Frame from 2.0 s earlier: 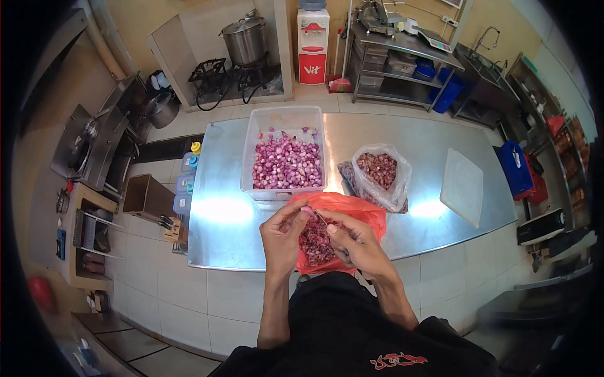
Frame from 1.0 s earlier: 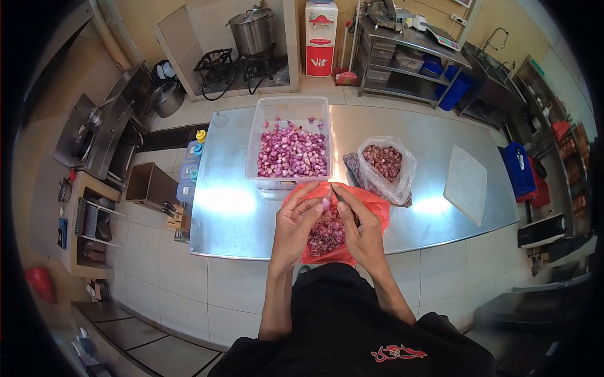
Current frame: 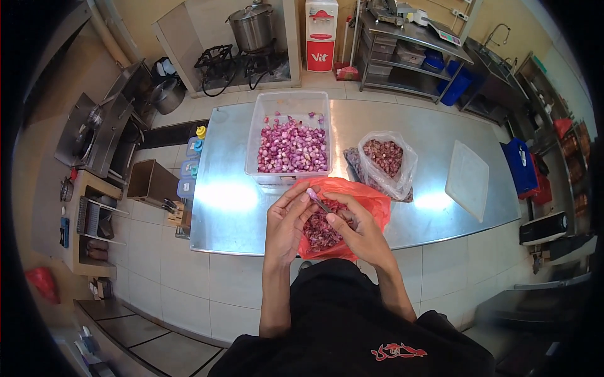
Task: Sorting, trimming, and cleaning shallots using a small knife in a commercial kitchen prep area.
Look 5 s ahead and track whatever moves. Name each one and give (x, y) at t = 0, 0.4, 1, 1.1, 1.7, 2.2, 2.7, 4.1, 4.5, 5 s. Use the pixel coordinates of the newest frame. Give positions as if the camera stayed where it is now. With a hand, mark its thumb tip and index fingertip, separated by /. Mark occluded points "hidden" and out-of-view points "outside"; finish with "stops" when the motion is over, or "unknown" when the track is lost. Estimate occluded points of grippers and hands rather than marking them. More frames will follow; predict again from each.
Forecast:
small paring knife: (327, 209) (329, 209) (356, 203) (369, 203) (403, 177) (405, 177) (415, 188) (352, 219) (346, 218) (334, 230)
small purple shallot: hidden hidden hidden hidden hidden hidden (390, 161) (344, 212) (337, 215) (330, 221)
left hand: (304, 197)/(307, 184) (308, 200)/(309, 187) (307, 164)/(303, 155) (325, 163)/(321, 153) (373, 162)/(371, 164) (374, 163)/(374, 157) (385, 166)/(386, 156) (336, 216)/(328, 196) (331, 220)/(318, 200) (324, 222)/(331, 207)
right hand: (331, 217)/(330, 198) (332, 216)/(327, 194) (356, 206)/(357, 190) (366, 203)/(368, 189) (405, 181)/(401, 176) (408, 181)/(404, 175) (410, 184)/(409, 172) (353, 228)/(349, 210) (351, 224)/(344, 219) (337, 236)/(334, 230)

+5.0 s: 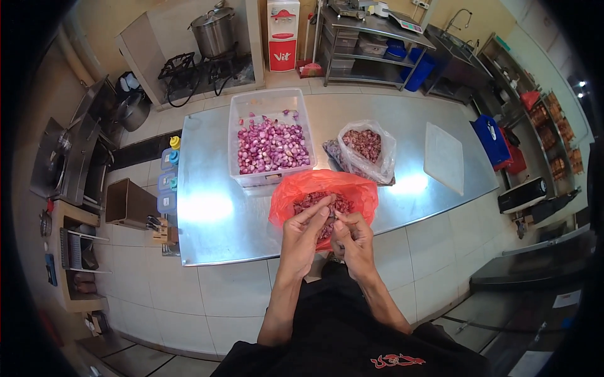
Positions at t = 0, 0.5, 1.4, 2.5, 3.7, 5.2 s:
small paring knife: (336, 219) (347, 195) (355, 203) (336, 205) (336, 190) (323, 204)
small purple shallot: (330, 211) (328, 204) (337, 196) (321, 197) (324, 195) (310, 191)
left hand: (325, 212)/(329, 197) (322, 208)/(326, 196) (331, 201)/(329, 188) (312, 200)/(314, 186) (314, 194)/(311, 177) (309, 199)/(303, 185)
right hand: (340, 224)/(335, 219) (351, 200)/(344, 190) (357, 213)/(346, 193) (340, 213)/(333, 194) (343, 198)/(337, 180) (331, 212)/(320, 194)

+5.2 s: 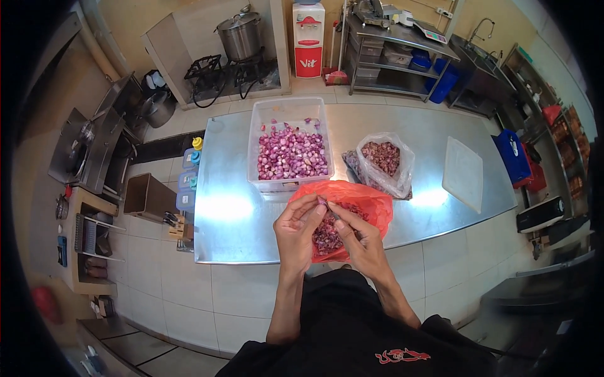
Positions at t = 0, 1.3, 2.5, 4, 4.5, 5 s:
small paring knife: (333, 215) (356, 183) (346, 201) (400, 189) (404, 185) (385, 188)
left hand: (320, 209)/(316, 195) (324, 212)/(327, 201) (316, 213)/(321, 204) (379, 166)/(380, 166) (380, 170)/(381, 162) (362, 172)/(365, 168)
right hand: (340, 224)/(331, 206) (360, 206)/(360, 183) (351, 211)/(344, 196) (397, 188)/(398, 192) (406, 189)/(405, 187) (388, 195)/(387, 179)

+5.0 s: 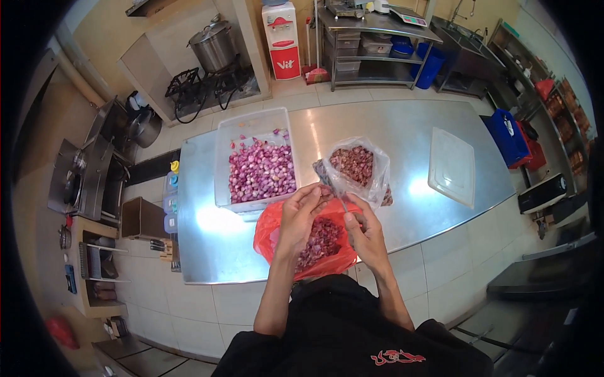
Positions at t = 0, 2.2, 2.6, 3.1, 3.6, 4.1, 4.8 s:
small paring knife: (344, 207) (307, 243) (306, 240) (305, 229) (296, 239) (296, 241) (299, 245)
small purple shallot: (323, 192) (303, 237) (299, 234) (294, 238) (284, 229) stops
left hand: (319, 193)/(323, 186) (292, 243)/(295, 241) (292, 239)/(294, 227) (286, 241)/(285, 227) (278, 235)/(276, 221) (279, 238)/(276, 222) (280, 240)/(277, 224)
right hand: (348, 216)/(348, 197) (311, 250)/(302, 241) (311, 245)/(306, 239) (308, 236)/(303, 226) (304, 243)/(302, 227) (299, 252)/(294, 229) (302, 253)/(294, 232)

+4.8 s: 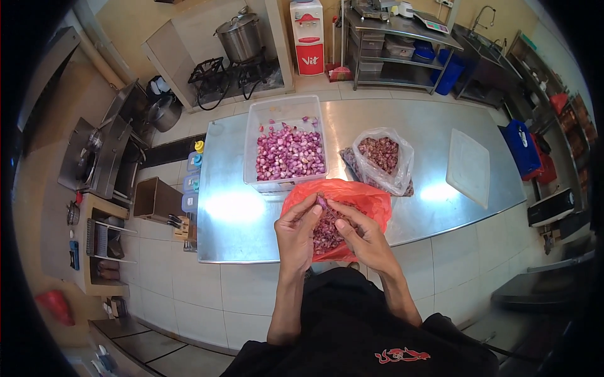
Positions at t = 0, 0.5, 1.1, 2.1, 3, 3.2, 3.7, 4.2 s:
small paring knife: (335, 215) (332, 213) (336, 209) (333, 213) (329, 212) (338, 201) (326, 217) hidden
left hand: (317, 209)/(314, 194) (319, 210)/(313, 194) (312, 207)/(308, 194) (318, 208)/(313, 196) (313, 206)/(307, 189) (316, 211)/(316, 194) (306, 207)/(304, 197) (302, 209)/(307, 197)
right hand: (338, 223)/(331, 203) (337, 222)/(329, 204) (342, 218)/(342, 210) (337, 223)/(328, 204) (335, 219)/(327, 201) (342, 210)/(335, 194) (333, 223)/(332, 208) (330, 230)/(321, 207)

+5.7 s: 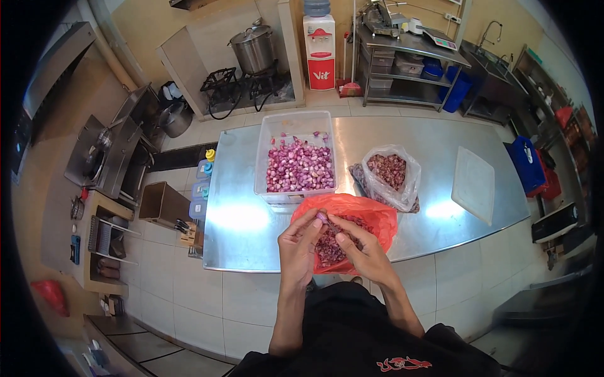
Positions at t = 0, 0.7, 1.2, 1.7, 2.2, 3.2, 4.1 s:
small paring knife: (334, 229) (336, 231) (346, 217) (339, 228) (334, 237) (344, 221) (333, 233)
left hand: (317, 222)/(317, 210) (316, 226)/(317, 212) (323, 226)/(320, 210) (322, 224)/(317, 210) (324, 233)/(316, 216) (319, 224)/(318, 211) (312, 223)/(315, 213)
right hand: (338, 238)/(332, 217) (340, 238)/(332, 222) (350, 225)/(345, 207) (346, 234)/(344, 216) (338, 247)/(329, 226) (348, 230)/(348, 217) (338, 242)/(329, 222)

